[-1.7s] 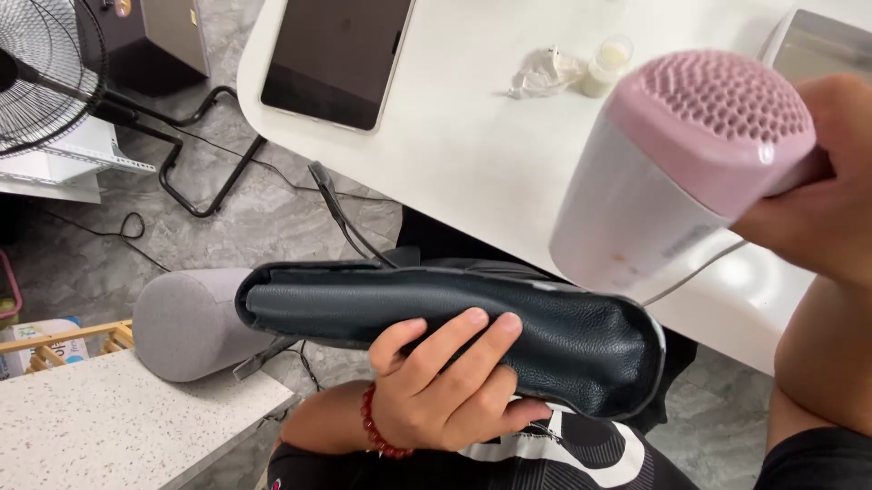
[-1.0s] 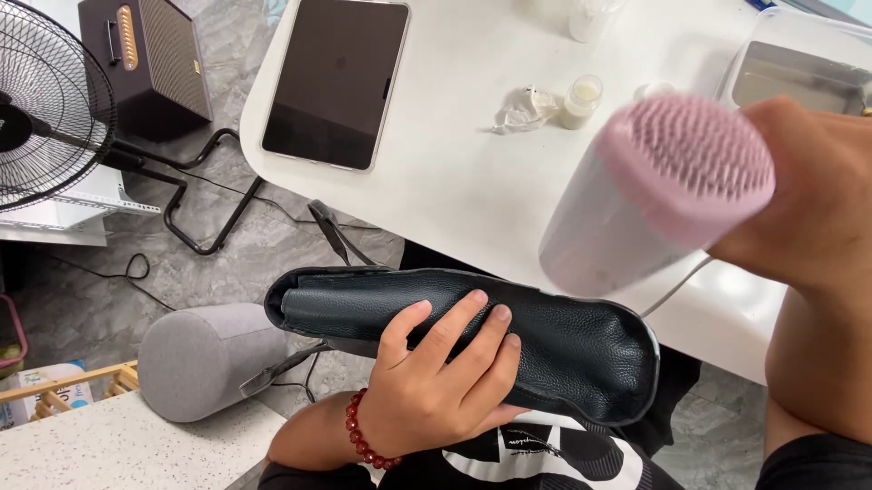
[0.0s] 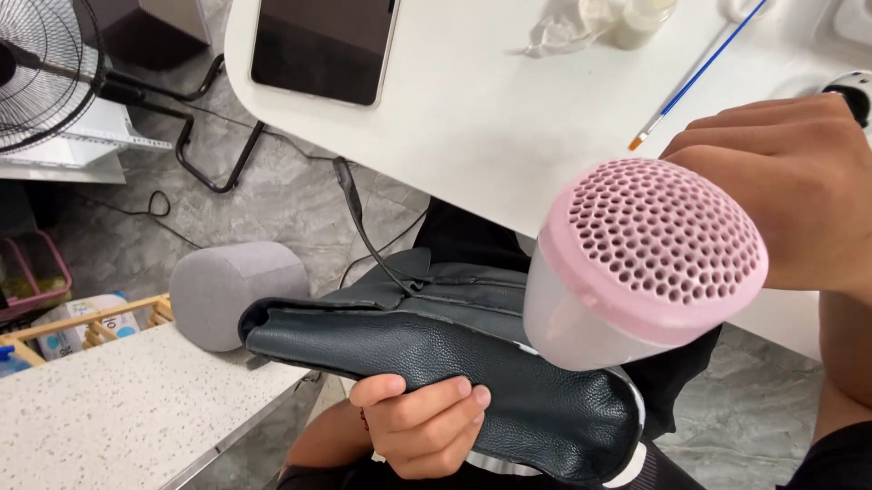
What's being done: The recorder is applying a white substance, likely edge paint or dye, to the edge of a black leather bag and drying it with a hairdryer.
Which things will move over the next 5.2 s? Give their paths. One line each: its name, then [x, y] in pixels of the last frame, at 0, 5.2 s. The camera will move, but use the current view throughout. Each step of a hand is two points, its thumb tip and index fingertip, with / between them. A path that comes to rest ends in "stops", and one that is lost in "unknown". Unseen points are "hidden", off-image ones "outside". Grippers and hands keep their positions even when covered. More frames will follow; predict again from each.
pink and white hairdryer: [640, 265] [572, 125]
right hand: [633, 235]/[666, 198] [593, 154]/[634, 73]

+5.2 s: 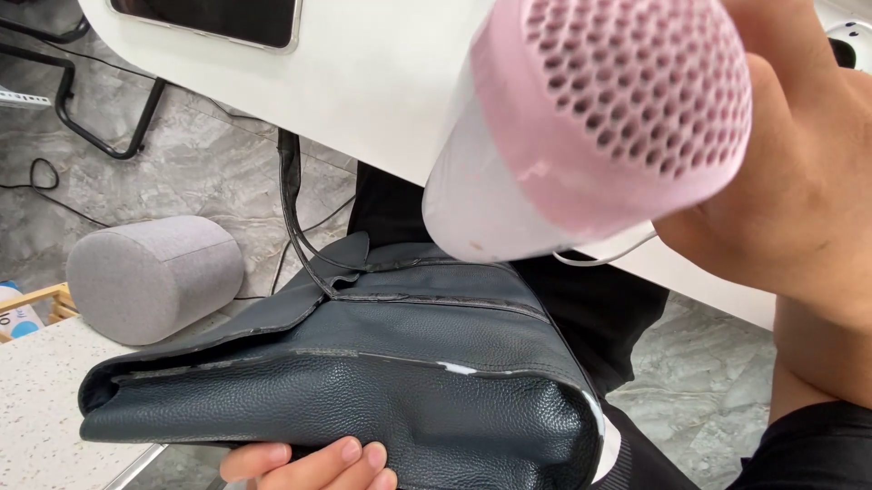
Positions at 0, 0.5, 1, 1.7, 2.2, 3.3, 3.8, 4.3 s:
black leather bag: hidden [360, 388] [362, 386] [366, 362] [388, 364] hidden hidden [352, 342]
pink and white hairdryer: [579, 129] [593, 130] [610, 105] [778, 236] [801, 218] stops
thin blue paintbrush: hidden hidden hidden [666, 48] [666, 48] outside outside outside
right hand: [587, 144]/[653, 42] [623, 161]/[651, 66] [667, 179]/[725, 37] [746, 296]/[812, 259] [732, 189]/[753, 157] outside outside outside

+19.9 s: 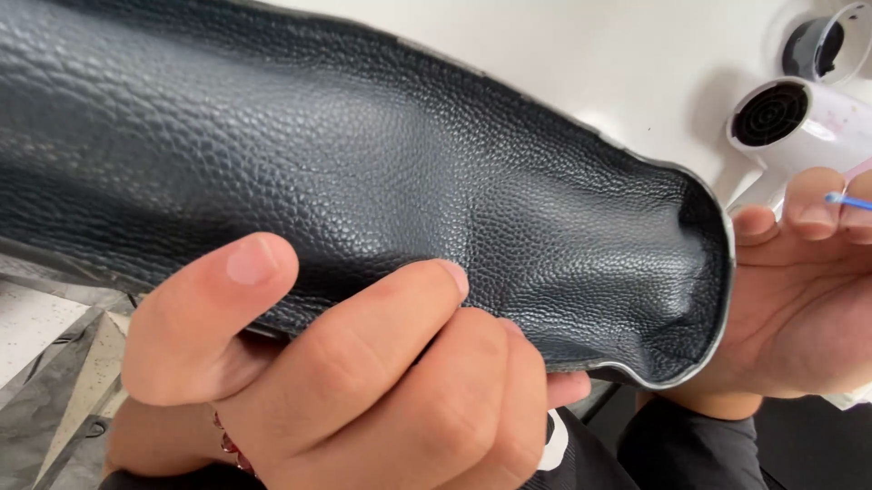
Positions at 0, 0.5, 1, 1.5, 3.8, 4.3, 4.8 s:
black leather bag: hidden hidden [394, 199] [371, 248] hidden [326, 282] [334, 284]
thin blue paintbrush: hidden [838, 208] outside [835, 267] [822, 313] [806, 309] [801, 311]

